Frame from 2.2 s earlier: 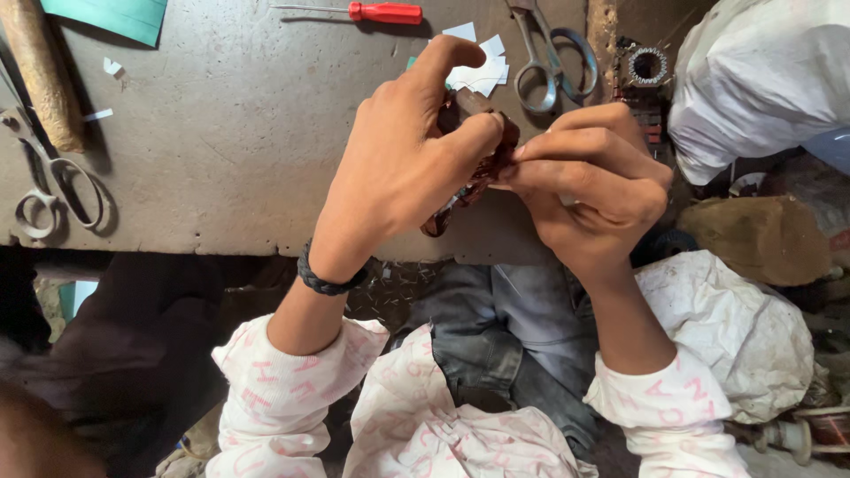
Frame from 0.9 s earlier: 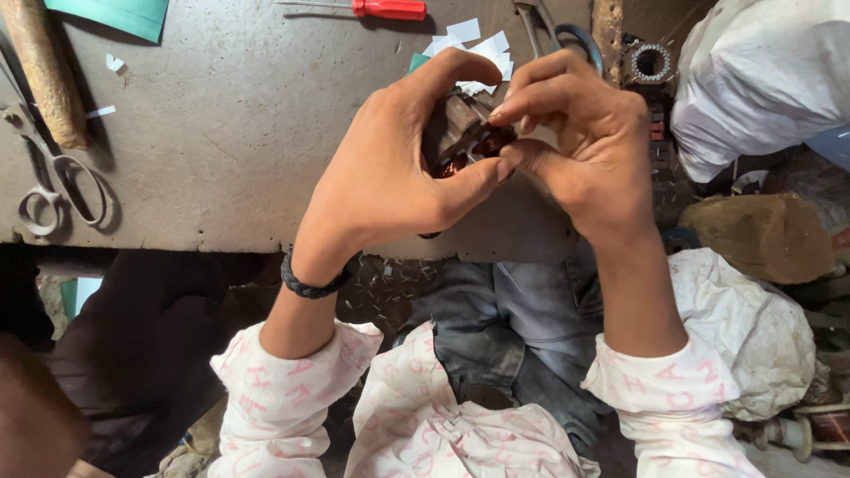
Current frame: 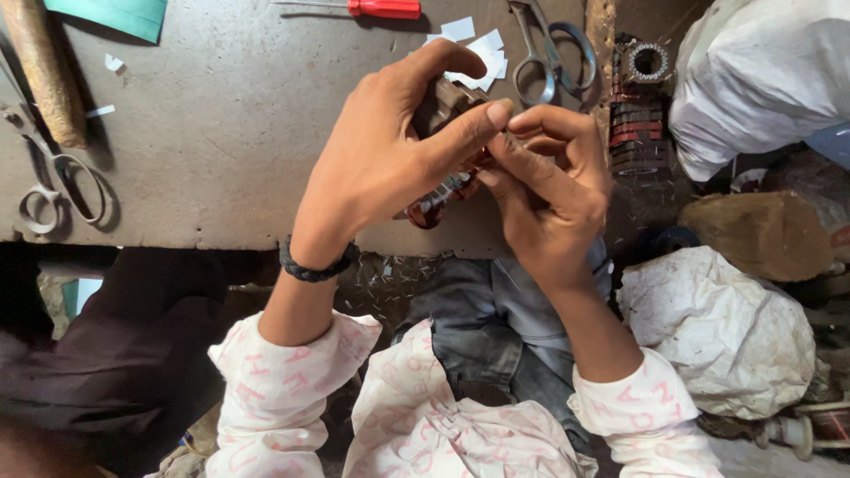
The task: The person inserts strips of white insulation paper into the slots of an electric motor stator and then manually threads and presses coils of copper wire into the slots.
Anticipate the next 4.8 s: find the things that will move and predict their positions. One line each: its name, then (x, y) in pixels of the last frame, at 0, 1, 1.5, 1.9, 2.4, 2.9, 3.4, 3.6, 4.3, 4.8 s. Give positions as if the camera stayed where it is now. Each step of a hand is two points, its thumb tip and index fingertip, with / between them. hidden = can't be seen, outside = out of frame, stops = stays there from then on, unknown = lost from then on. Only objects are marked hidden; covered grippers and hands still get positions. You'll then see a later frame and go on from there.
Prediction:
motor stator with copper coils: (449, 146) (461, 150) (455, 150) (457, 151) (438, 145) (417, 140) (435, 144) (449, 144) (438, 147) (450, 149)
left hand: (499, 112)/(474, 71) (518, 106)/(491, 96) (511, 93)/(489, 88) (514, 96)/(492, 90) (459, 82)/(450, 81) (401, 50)/(415, 67) (459, 59)/(456, 76) (486, 68)/(464, 81) (462, 65)/(455, 74) (477, 74)/(465, 82)
right hand: (481, 166)/(490, 137) (474, 170)/(499, 165) (476, 152)/(485, 150) (499, 153)/(491, 154) (435, 240)/(440, 213) (413, 211)/(419, 200) (479, 198)/(479, 170) (467, 197)/(470, 175) (505, 284)/(513, 267) (526, 426)/(537, 393)

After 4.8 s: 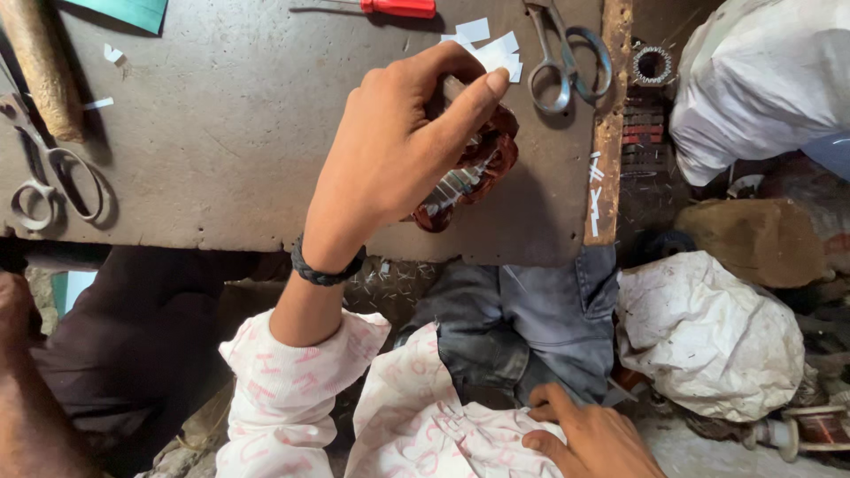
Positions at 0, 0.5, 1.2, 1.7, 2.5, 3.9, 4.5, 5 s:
motor stator with copper coils: (465, 153) (466, 151) (466, 148) (455, 146) (449, 140) (473, 157) (466, 158) (464, 161)
left hand: (497, 77)/(482, 84) (499, 73)/(486, 77) (509, 86)/(481, 100) (489, 69)/(472, 83) (462, 57)/(452, 69) (517, 105)/(494, 111) (509, 99)/(491, 107) (513, 103)/(492, 115)
right hand: (527, 430)/(538, 397) (513, 429)/(528, 403) (520, 347)/(518, 320) (486, 199)/(474, 180) (427, 220)/(434, 205) (516, 145)/(517, 121) (507, 149)/(515, 125) (538, 155)/(524, 137)

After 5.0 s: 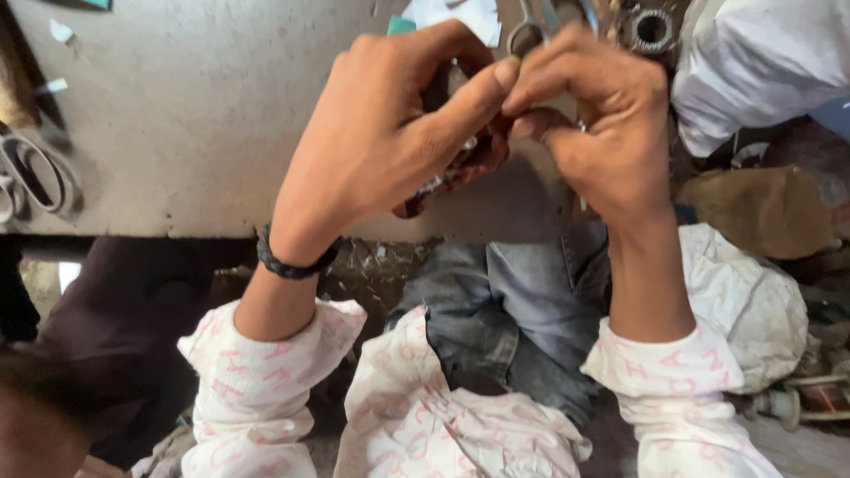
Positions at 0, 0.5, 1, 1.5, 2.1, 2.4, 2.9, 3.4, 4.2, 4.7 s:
motor stator with copper coils: (454, 137) (440, 126) (451, 145) (420, 126) (421, 118) (429, 121) (456, 127) (459, 136) (468, 139) (394, 150)
left hand: (506, 69)/(483, 85) (456, 91)/(465, 37) (465, 111)/(468, 69) (409, 45)/(427, 62) (415, 14)/(433, 44) (455, 27)/(448, 47) (496, 39)/(470, 71) (515, 72)/(480, 88) (491, 118)/(529, 74) (410, 94)/(436, 70)
right hand: (534, 129)/(518, 109) (548, 105)/(507, 91) (487, 224)/(518, 198) (479, 192)/(474, 176) (431, 187)/(426, 174) (435, 205)/(430, 186) (484, 174)/(481, 154) (496, 172)/(486, 160) (537, 156)/(530, 136) (435, 286)/(427, 272)

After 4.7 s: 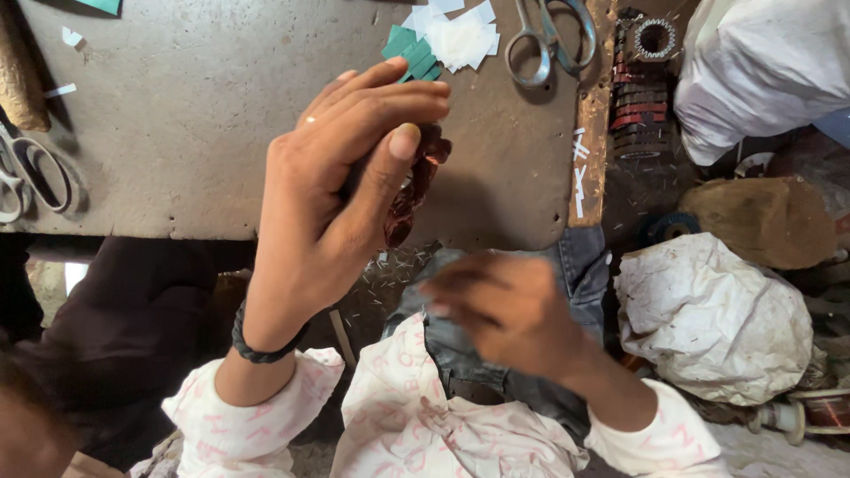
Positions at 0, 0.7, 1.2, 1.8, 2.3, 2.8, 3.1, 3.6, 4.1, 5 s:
motor stator with copper coils: (398, 175) (406, 148) (413, 151) (413, 141) (421, 137) (438, 143) (444, 146) (447, 146) (447, 148) (475, 144)
left hand: (416, 120)/(442, 96) (393, 85)/(440, 37) (394, 113)/(436, 50) (406, 62)/(443, 13) (436, 51)/(475, 12) (466, 71)/(493, 26) (490, 82)/(516, 33) (486, 83)/(511, 51) (502, 70)/(523, 40) (570, 79)/(542, 58)
right hand: (437, 303)/(429, 289) (439, 204)/(418, 176) (423, 243)/(406, 209) (463, 207)/(436, 176) (452, 187)/(438, 168) (480, 182)/(496, 148) (477, 148)/(519, 111) (494, 124)/(544, 90) (508, 119)/(545, 88) (526, 154)/(548, 149)

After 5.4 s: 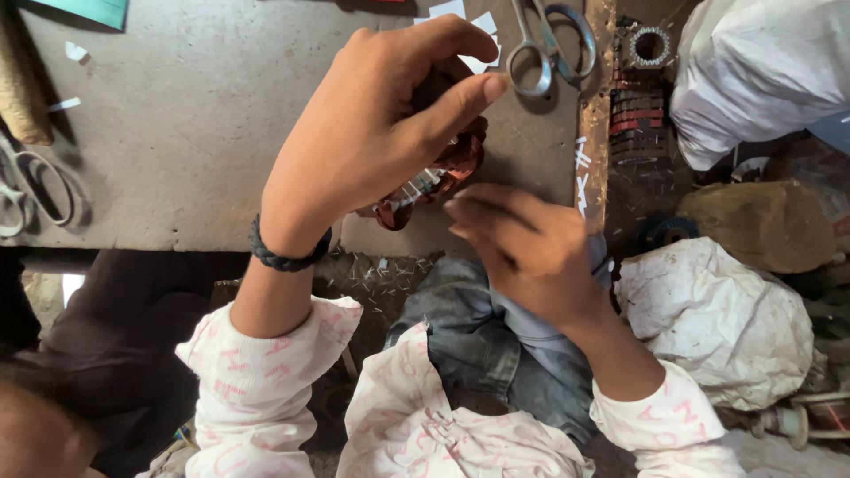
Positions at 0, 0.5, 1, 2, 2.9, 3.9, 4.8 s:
motor stator with copper coils: (432, 153) (420, 149) (416, 147) (414, 154) (387, 165) (411, 145) (409, 153)
left hand: (507, 77)/(492, 59) (483, 73)/(478, 62) (472, 73)/(476, 61) (459, 81)/(456, 61) (408, 124)/(374, 61) (348, 91)/(369, 73) (340, 99)/(366, 84)
right hand: (460, 222)/(459, 204) (453, 211)/(440, 190) (469, 203)/(447, 188) (398, 262)/(406, 222) (383, 260)/(391, 238) (422, 237)/(426, 206) (443, 221)/(430, 208)

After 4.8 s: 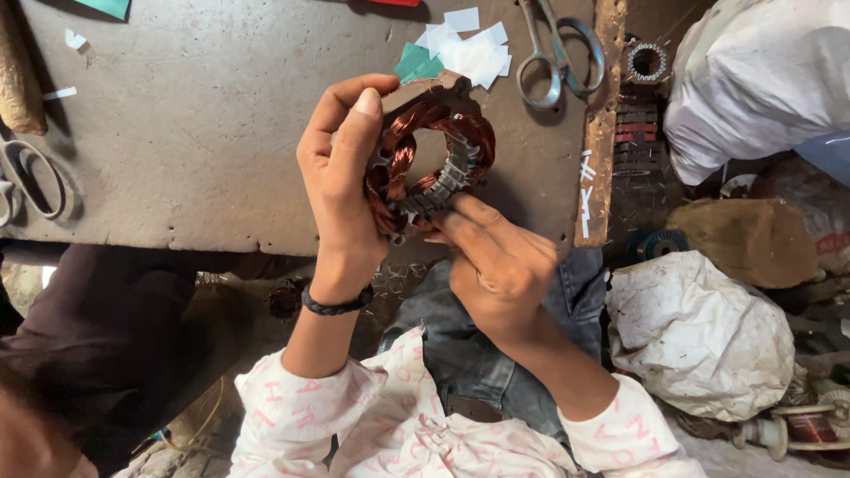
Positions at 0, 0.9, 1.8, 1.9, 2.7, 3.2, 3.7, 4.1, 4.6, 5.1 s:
motor stator with copper coils: (428, 157) (425, 187) (452, 217) (452, 218) (447, 219) (449, 221) (427, 179) (446, 139) (462, 124) (467, 131)
left hand: (365, 100)/(390, 86) (393, 191)/(391, 145) (442, 247)/(420, 171) (443, 247)/(421, 167) (440, 252)/(416, 170) (438, 250)/(406, 175) (395, 193)/(378, 137) (426, 62)/(447, 56) (432, 31)/(465, 40) (461, 41)/(483, 47)
right hand: (456, 225)/(446, 212) (449, 244)/(441, 233) (489, 50)/(478, 32) (488, 51)/(469, 34) (503, 46)/(494, 17) (508, 115)/(501, 72) (528, 147)/(538, 113) (483, 233)/(483, 216) (478, 204)/(468, 190) (475, 202)/(459, 189)

